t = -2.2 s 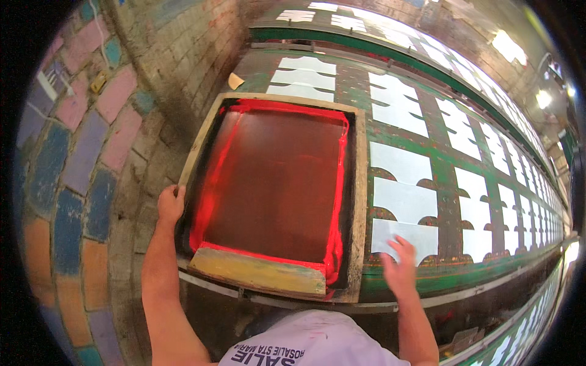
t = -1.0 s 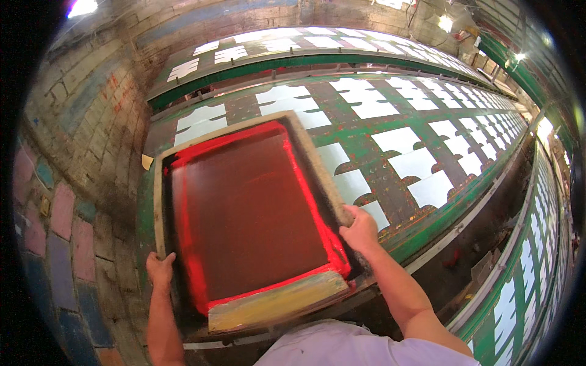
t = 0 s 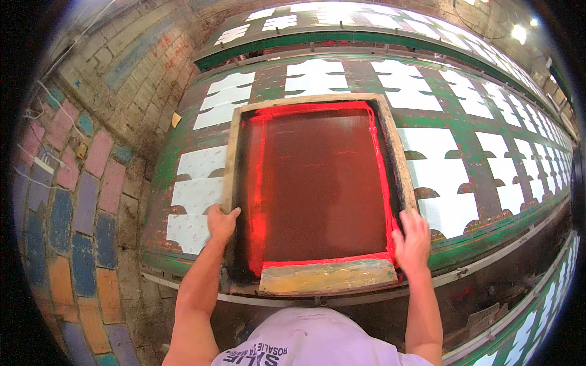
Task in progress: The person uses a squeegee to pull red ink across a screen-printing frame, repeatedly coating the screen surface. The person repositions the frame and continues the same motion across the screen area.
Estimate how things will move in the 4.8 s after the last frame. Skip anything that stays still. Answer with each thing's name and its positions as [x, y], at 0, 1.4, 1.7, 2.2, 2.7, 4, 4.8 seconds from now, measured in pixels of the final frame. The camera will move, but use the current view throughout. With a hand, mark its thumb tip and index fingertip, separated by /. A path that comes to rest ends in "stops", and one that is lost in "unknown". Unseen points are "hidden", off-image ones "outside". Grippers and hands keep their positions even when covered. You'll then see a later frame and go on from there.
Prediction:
wooden squeegee: [328, 276] [331, 240] [320, 160] [316, 113] [322, 138] [323, 278] [326, 281]
left hand: [237, 210]/[224, 210] [243, 209]/[231, 200] [240, 212]/[226, 203] [236, 215]/[225, 207] [236, 211]/[226, 204] [235, 204]/[221, 208] [235, 215]/[221, 213]
right hand: [395, 234]/[402, 216] [335, 247]/[318, 232] [326, 165]/[315, 157] [323, 115]/[313, 111] [327, 141]/[323, 139] [372, 269]/[376, 256] [404, 224]/[412, 204]

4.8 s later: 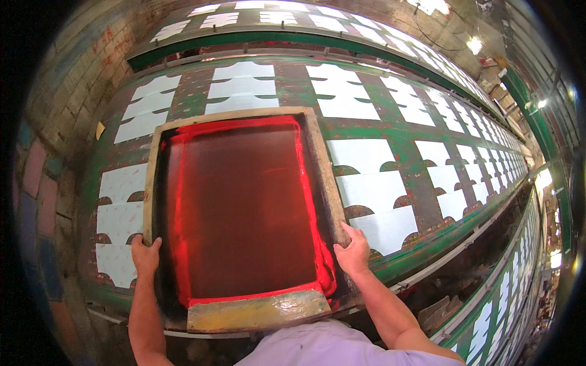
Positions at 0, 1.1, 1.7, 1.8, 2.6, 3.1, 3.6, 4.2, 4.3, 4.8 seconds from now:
wooden screen-printing frame with red ink: [244, 212] [366, 191] [357, 193] [359, 194] [372, 200] [366, 192] [363, 188] [362, 189] [360, 190] [367, 204]
wooden squeegee: [258, 310] [389, 275] [397, 270] [397, 270] [400, 270] [378, 202] [356, 133] [359, 128] [362, 139] [390, 232]
left hand: [158, 241]/[145, 239] [277, 224]/[260, 229] [292, 223]/[272, 226] [294, 222]/[274, 225] [308, 210]/[290, 207] [307, 215]/[288, 210] [301, 223]/[286, 217] [296, 222]/[283, 218] [295, 221]/[282, 218] [299, 212]/[281, 208]
right hand: [336, 245]/[343, 223] [425, 215]/[428, 199] [413, 277]/[409, 265] [410, 280]/[404, 274] [404, 273]/[394, 267] [384, 205]/[373, 198] [360, 134]/[349, 130] [364, 131]/[355, 129] [367, 142]/[359, 140] [392, 236]/[385, 232]

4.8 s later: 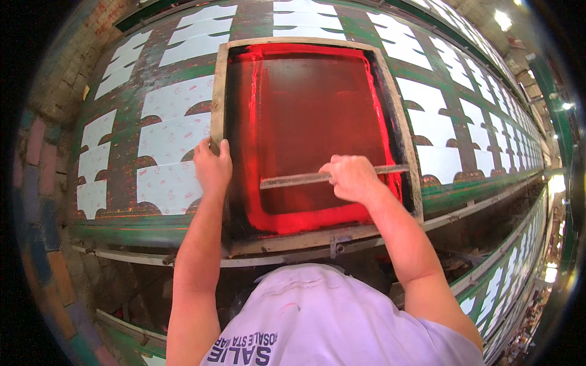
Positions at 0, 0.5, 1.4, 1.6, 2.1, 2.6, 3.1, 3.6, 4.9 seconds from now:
wooden screen-printing frame with red ink: [311, 139] [315, 136] [318, 128] [320, 128] [366, 122] [420, 129] [434, 130] [417, 135] [423, 133]
wooden squeegee: [335, 176] [337, 223] [328, 231] [329, 231] [367, 219] [425, 210] [440, 205] [450, 197] [432, 131]
left hand: [224, 141]/[208, 138] [227, 145]/[207, 149] [215, 155]/[198, 157] [214, 156]/[199, 159] [246, 140]/[233, 144] [342, 138]/[326, 142] [367, 141]/[350, 142] [370, 140]/[351, 139] [378, 137]/[361, 133]
right hand: [336, 181]/[326, 175] [323, 248]/[327, 222] [397, 171]/[408, 150] [400, 171]/[408, 151] [432, 158]/[439, 140] [464, 165]/[467, 151] [471, 166]/[476, 154] [458, 204]/[453, 196] [438, 133]/[431, 127]

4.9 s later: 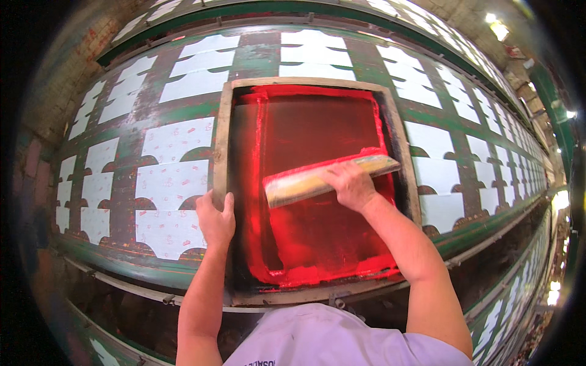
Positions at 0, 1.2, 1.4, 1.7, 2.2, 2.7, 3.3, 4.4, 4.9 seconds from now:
wooden screen-printing frame with red ink: [313, 183] [313, 179] [313, 184] [316, 189] [320, 184] [331, 182] [325, 181] [427, 173] [435, 173]
wooden squeegee: [332, 178] [326, 118] [330, 162] [336, 232] [333, 275] [331, 276] [330, 280] [435, 253] [443, 250]
left hand: [229, 196]/[213, 191] [221, 195]/[211, 195] [223, 193]/[211, 191] [227, 188]/[212, 184] [231, 190]/[212, 191] [219, 189]/[200, 197] [219, 199]/[202, 200] [348, 191]/[334, 195] [368, 190]/[353, 193]
right hand: [336, 181]/[324, 175] [329, 122]/[322, 120] [332, 166]/[327, 162] [334, 240]/[330, 235] [319, 299]/[325, 277] [403, 241]/[411, 224] [404, 223]/[413, 202] [469, 209]/[472, 194] [472, 209]/[475, 195]

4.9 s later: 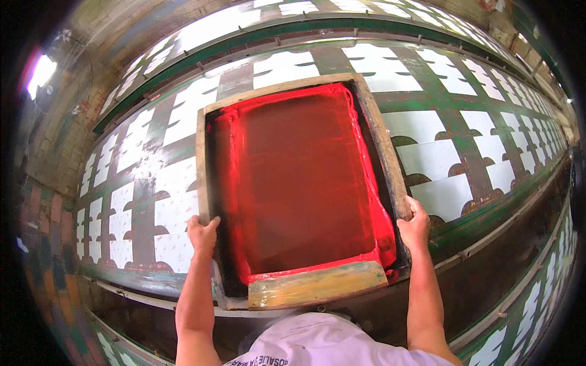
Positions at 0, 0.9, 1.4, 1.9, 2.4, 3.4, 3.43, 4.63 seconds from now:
wooden screen-printing frame with red ink: [300, 185] [288, 189] [292, 200] [294, 199] [294, 187] [298, 197] [300, 199] [304, 191]
wooden squeegee: [318, 285] [317, 274] [318, 286] [304, 207] [291, 119] [300, 175] [302, 181] [319, 282]
left hand: [217, 219]/[204, 223] [229, 211]/[215, 210] [224, 206]/[213, 205] [220, 211]/[212, 210] [215, 216]/[210, 218] [216, 214]/[212, 216] [216, 214]/[212, 215] [218, 208]/[205, 217]
right hand: [402, 219]/[407, 198] [327, 278]/[310, 271] [327, 289]/[310, 279] [312, 210]/[298, 202] [298, 119]/[286, 118] [307, 176]/[301, 175] [308, 183]/[302, 181] [381, 250]/[384, 234]

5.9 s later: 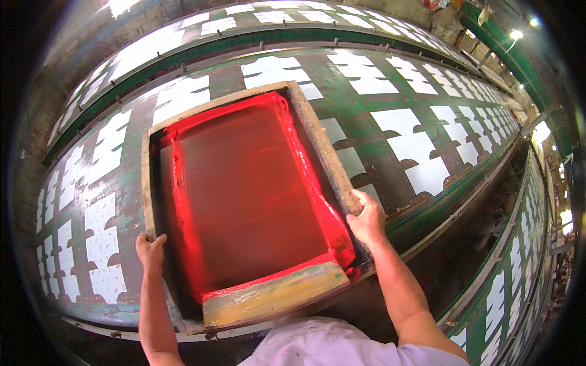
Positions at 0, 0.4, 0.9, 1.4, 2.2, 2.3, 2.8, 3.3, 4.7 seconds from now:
wooden screen-printing frame with red ink: [249, 199] [303, 184] [317, 180] [311, 185] [306, 184] [307, 185] [307, 184] [304, 179] [317, 178]
wooden squeegee: [277, 295] [343, 270] [355, 263] [355, 252] [357, 247] [349, 231] [308, 137] [297, 107] [356, 256]
left hand: [162, 236]/[152, 243] [219, 224]/[205, 231] [242, 219]/[224, 224] [246, 213]/[229, 216] [252, 206]/[234, 205] [251, 206]/[233, 206] [245, 212]/[228, 212] [243, 216]/[228, 217] [243, 209]/[225, 215]
right hand: [350, 214]/[354, 190] [396, 198]/[397, 179] [403, 198]/[404, 179] [373, 254]/[360, 250] [366, 249]/[349, 245] [359, 233]/[342, 228] [314, 136]/[300, 134] [299, 110]/[290, 106] [353, 278]/[349, 257]

